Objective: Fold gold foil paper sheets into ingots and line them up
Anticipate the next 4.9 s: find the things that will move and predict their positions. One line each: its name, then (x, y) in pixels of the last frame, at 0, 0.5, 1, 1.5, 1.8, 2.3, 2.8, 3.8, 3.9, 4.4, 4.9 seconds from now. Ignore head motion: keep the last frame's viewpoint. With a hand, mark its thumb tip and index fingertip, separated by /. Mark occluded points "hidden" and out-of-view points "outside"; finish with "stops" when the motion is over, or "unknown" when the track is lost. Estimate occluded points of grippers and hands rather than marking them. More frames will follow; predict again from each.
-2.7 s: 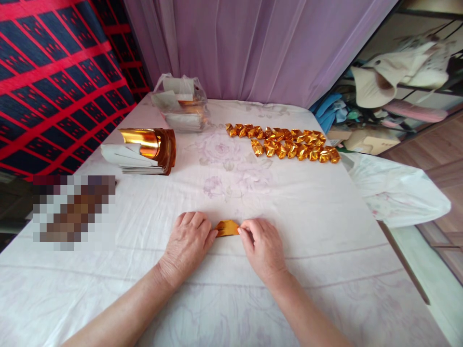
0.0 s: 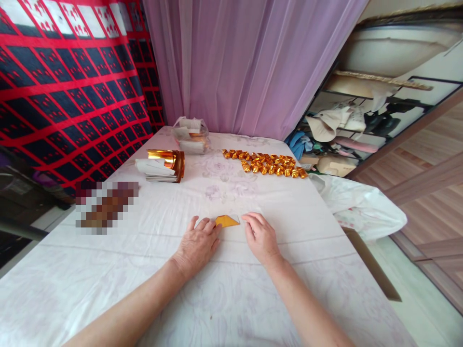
gold foil paper sheet: (227, 222) (215, 224) (217, 225) (217, 223) (222, 223) (225, 223) (223, 222) (226, 221) (228, 222) (229, 224) (231, 226)
left hand: (217, 238)/(221, 227) (213, 245)/(216, 231) (212, 245)/(215, 234) (213, 242)/(215, 231) (212, 241)/(215, 231) (211, 240)/(216, 229) (208, 238)/(211, 232) (220, 233)/(223, 221) (218, 229)/(219, 215) (216, 226)/(219, 227) (217, 227)/(222, 222)
right hand: (246, 223)/(238, 217) (219, 219)/(219, 216) (221, 214)/(220, 215) (223, 223)/(222, 222) (236, 223)/(235, 223) (242, 223)/(240, 224) (242, 222)/(240, 225) (242, 225)/(235, 224) (246, 221)/(240, 219) (248, 219)/(241, 214) (248, 221)/(240, 218)

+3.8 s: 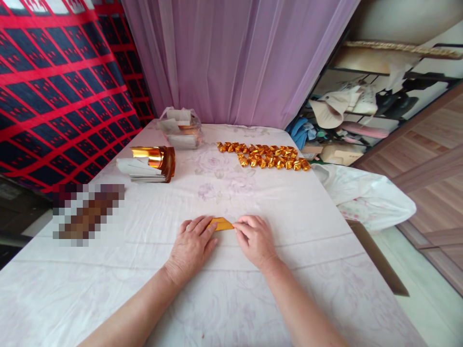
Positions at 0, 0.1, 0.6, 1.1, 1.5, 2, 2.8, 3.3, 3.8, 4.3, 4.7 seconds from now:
gold foil paper sheet: (221, 224) (223, 225) (224, 226) (226, 229) (219, 220) (220, 214) (223, 219) stops
left hand: (214, 237)/(217, 223) (212, 234)/(214, 217) (210, 231)/(213, 231) (210, 232)/(216, 225) (215, 231)/(211, 215) (219, 235)/(222, 230) (213, 246)/(217, 232) (213, 249)/(217, 235) stops
right hand: (238, 227)/(231, 226) (243, 222)/(236, 221) (245, 220)/(238, 215) (245, 222)/(236, 219) (240, 230)/(226, 226) (231, 231)/(224, 230) (226, 236)/(223, 237) (226, 229)/(226, 233) stops

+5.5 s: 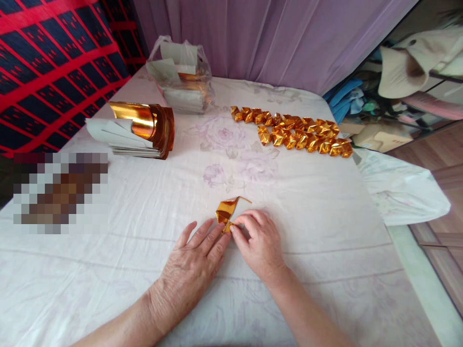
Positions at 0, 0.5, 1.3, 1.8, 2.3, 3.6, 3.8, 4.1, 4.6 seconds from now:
gold foil paper sheet: (230, 212) (230, 212) (229, 212) (230, 213) (229, 212) (231, 213) (230, 215) (221, 215) (218, 213)
left hand: (222, 252)/(230, 233) (224, 251)/(231, 233) (224, 251)/(230, 233) (223, 250)/(229, 236) (221, 249)/(227, 236) (219, 241)/(224, 230) (215, 237)/(221, 226) (204, 227)/(212, 220) (221, 246)/(227, 234)
right hand: (235, 225)/(235, 228) (233, 226)/(235, 227) (234, 226)/(234, 227) (242, 224)/(238, 228) (236, 226)/(235, 227) (255, 212)/(246, 207) (251, 215)/(245, 213) (238, 228)/(231, 230) (234, 229)/(226, 229)

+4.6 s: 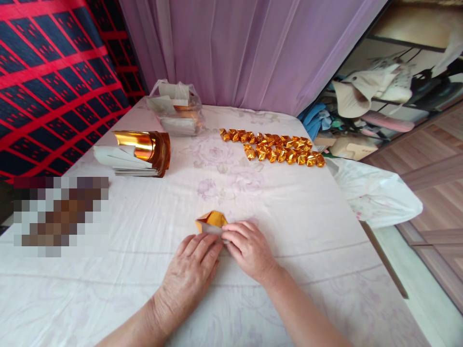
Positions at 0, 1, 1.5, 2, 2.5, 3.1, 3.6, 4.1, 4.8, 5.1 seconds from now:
right hand: (228, 238)/(220, 239) (234, 231)/(229, 234) (232, 232)/(226, 234) (232, 231)/(226, 234) (233, 232)/(227, 236) (239, 232)/(233, 227) (234, 230)/(231, 228) stops

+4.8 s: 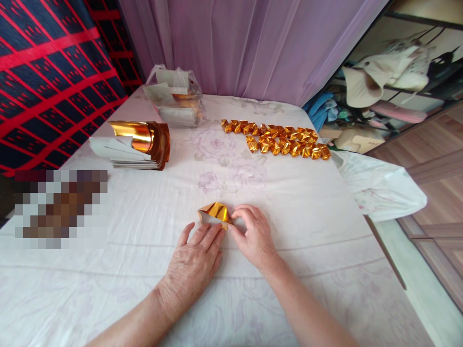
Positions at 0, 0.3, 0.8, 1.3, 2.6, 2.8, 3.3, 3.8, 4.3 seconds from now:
left hand: (221, 247)/(226, 232) (220, 247)/(224, 233) (216, 247)/(221, 234) (216, 246)/(221, 234) (211, 244)/(215, 242) (194, 228)/(199, 218) (199, 228)/(206, 216) (201, 230)/(205, 219) (203, 231)/(204, 222)

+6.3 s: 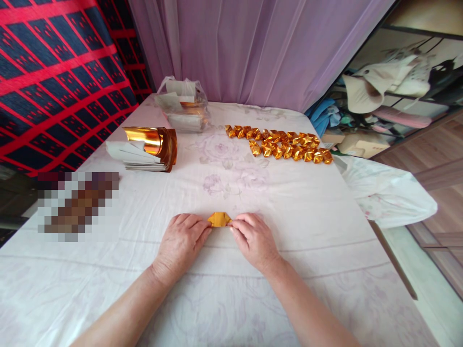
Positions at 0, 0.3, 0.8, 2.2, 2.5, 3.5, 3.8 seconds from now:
left hand: (210, 228)/(209, 226) (208, 225)/(206, 226) (207, 223)/(204, 225) (205, 218)/(204, 218) (205, 218)/(203, 219) (202, 235)/(210, 225) (202, 234)/(208, 224)
right hand: (233, 226)/(229, 227) (233, 224)/(230, 227) (233, 221)/(232, 225) (230, 218)/(224, 218) (217, 215)/(216, 218) (232, 217)/(231, 221) (232, 218)/(231, 221)

